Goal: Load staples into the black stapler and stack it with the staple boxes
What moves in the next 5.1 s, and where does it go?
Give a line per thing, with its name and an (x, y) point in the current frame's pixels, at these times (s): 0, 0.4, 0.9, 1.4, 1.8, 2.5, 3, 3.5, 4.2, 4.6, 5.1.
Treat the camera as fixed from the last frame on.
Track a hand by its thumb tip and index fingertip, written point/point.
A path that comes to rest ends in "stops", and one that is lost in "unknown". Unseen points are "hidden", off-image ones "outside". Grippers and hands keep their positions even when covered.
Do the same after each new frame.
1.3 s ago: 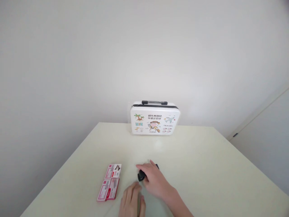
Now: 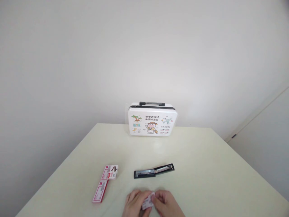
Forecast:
black stapler: (153, 172) (153, 172) (153, 172) (153, 172) (153, 172) (155, 182) (156, 181) (159, 182) (154, 174) (151, 181) (147, 182)
staple box with red logo and staple picture: (149, 201) (158, 192) (148, 194) (158, 191) (150, 193) (152, 197) (152, 197) (152, 197) (155, 197) (137, 188) (141, 189)
left hand: (146, 206)/(151, 191) (144, 201)/(148, 184) (145, 202)/(148, 183) (145, 192)/(146, 187) (136, 178)/(135, 168) (144, 191)/(144, 182) (144, 191)/(144, 183) (145, 192)/(145, 183) (149, 198)/(155, 200) (133, 199)/(141, 173) (104, 189)/(99, 181)
right hand: (151, 194)/(152, 205) (165, 187)/(167, 191) (155, 190)/(151, 195) (166, 198)/(160, 188) (153, 203)/(154, 196) (148, 185)/(145, 184) (152, 183)/(151, 183) (168, 184)/(165, 186) (157, 181)/(156, 174) (150, 182)/(151, 172) (147, 185)/(148, 175)

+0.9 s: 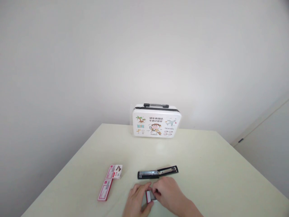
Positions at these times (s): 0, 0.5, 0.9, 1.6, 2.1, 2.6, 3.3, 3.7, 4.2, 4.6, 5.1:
black stapler: (157, 173) (157, 173) (157, 173) (158, 183) (159, 183) (162, 183) (157, 175) (155, 182) (151, 183) (151, 183) (154, 189)
staple box with red logo and staple picture: (152, 195) (162, 192) (154, 194) (155, 198) (155, 198) (155, 198) (158, 198) (141, 188) (144, 190) (144, 190) hidden
pink-bordered staple box: (105, 190) (105, 190) (105, 190) (105, 190) (105, 190) (105, 190) (105, 190) (105, 190) (105, 189) (124, 192) (147, 196)
left hand: (148, 203)/(151, 184) (148, 193)/(149, 188) (139, 179)/(139, 168) (147, 192)/(148, 183) (147, 192)/(147, 184) (149, 193)/(148, 184) (152, 199)/(158, 201) (137, 199)/(144, 174) (109, 188)/(104, 180) unknown
right hand: (159, 191)/(155, 196) (170, 200)/(163, 190) (157, 204)/(158, 197) (152, 186)/(148, 185) (155, 184)/(154, 184) (172, 186)/(169, 188) (161, 182)/(159, 176) (154, 183)/(155, 174) (150, 185)/(151, 176) (151, 186)/(151, 177) (154, 193)/(152, 184)

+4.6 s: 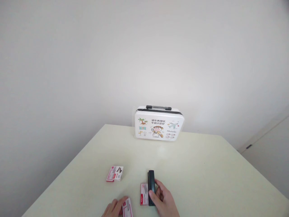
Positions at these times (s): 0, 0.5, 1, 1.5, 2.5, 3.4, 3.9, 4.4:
black stapler: (152, 187) (155, 194) (156, 195) (155, 194) (155, 194) (186, 186) (198, 185) (198, 185)
pink-bordered staple box: (124, 195) (147, 201) (148, 201) (148, 201) hidden hidden hidden hidden
pink-bordered staple box: (111, 174) (111, 174) (112, 174) (122, 200) (148, 201) (180, 190) (193, 189) (193, 189)
small white box with staple remover picture: (118, 173) (118, 173) (118, 173) (118, 173) (140, 176) (176, 174) (186, 173) (186, 173)
right hand: (151, 190)/(152, 181) (154, 198)/(153, 189) (155, 198)/(155, 188) (155, 197)/(156, 188) (149, 216)/(152, 187) (186, 205)/(180, 189) (201, 191)/(202, 179) (157, 195)/(155, 178)

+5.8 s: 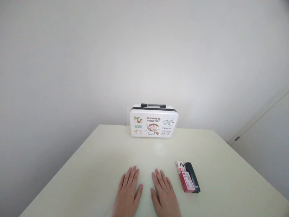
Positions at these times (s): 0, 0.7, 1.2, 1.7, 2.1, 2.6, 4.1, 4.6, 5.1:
black stapler: (193, 177) (193, 177) (193, 177) (193, 177) (193, 177) (193, 177) (158, 178) stops
pink-bordered staple box: (188, 181) (188, 181) (188, 181) (188, 181) (188, 181) (188, 181) (144, 182) (129, 170) (127, 165)
small white box with staple remover picture: (181, 166) (181, 166) (181, 166) (181, 166) (181, 166) (181, 166) (146, 168) (146, 165) (146, 165)

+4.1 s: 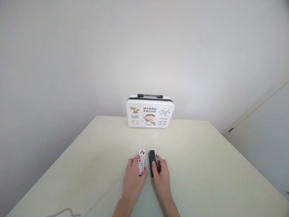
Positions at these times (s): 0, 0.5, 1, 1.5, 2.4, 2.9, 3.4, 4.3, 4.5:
staple box with red logo and staple picture: hidden (138, 170) (138, 170) (141, 168) (146, 178) (146, 179) (150, 175) (140, 178) (139, 178)
pink-bordered staple box: (140, 166) (127, 156) (125, 153) stops
left hand: (142, 169)/(142, 157) (128, 157)/(128, 151) (125, 167)/(129, 160) (140, 172)/(141, 165) (138, 184)/(142, 172) (141, 187)/(142, 176) (141, 185)/(143, 170) (140, 184)/(141, 169) (139, 183)/(142, 170)
right hand: (156, 163)/(157, 156) (156, 164)/(156, 157) (153, 166)/(155, 157) (156, 168)/(156, 161) (176, 158)/(171, 157) (150, 174)/(152, 183) (157, 172)/(157, 179) (139, 165)/(139, 168) (143, 177)/(140, 178)

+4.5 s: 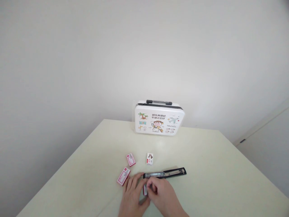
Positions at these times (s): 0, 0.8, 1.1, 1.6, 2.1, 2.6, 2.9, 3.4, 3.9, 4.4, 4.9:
black stapler: (164, 174) (164, 174) (161, 172) (154, 171) (163, 170) (165, 171) (157, 162) (149, 174) (121, 173) stops
staple box with red logo and staple picture: (146, 189) (155, 188) (155, 188) (155, 188) (130, 180) (139, 175) (142, 178) (142, 181) (127, 181) (113, 181) (113, 181)
pink-bordered staple box: (124, 176) (124, 176) (124, 176) (124, 176) (126, 174) hidden hidden hidden hidden (105, 180) (105, 180)
pink-bordered staple box: (131, 160) (131, 160) (131, 160) (131, 160) (131, 160) (132, 160) (135, 163) (137, 163) (112, 162) stops
small white box with staple remover picture: (150, 159) (150, 159) (150, 159) (150, 159) (150, 159) (150, 159) (150, 159) (143, 165) (117, 164) stops
left hand: (146, 196)/(149, 180) (149, 187)/(149, 184) (156, 193)/(152, 175) (158, 198)/(157, 182) (132, 178)/(128, 166) (140, 172)/(136, 160) (143, 174)/(140, 164) (142, 173)/(142, 162) (114, 172)/(117, 160) (148, 182)/(150, 171) (153, 183)/(153, 167)
right hand: (150, 189)/(148, 190) (167, 185)/(170, 191) (172, 173)/(170, 169) (156, 176)/(158, 173) (167, 175)/(168, 174) (165, 170)/(168, 170) (156, 160)/(158, 157) (149, 172)/(147, 170) (121, 174)/(120, 167) (164, 181)/(163, 168) (162, 184)/(161, 170)

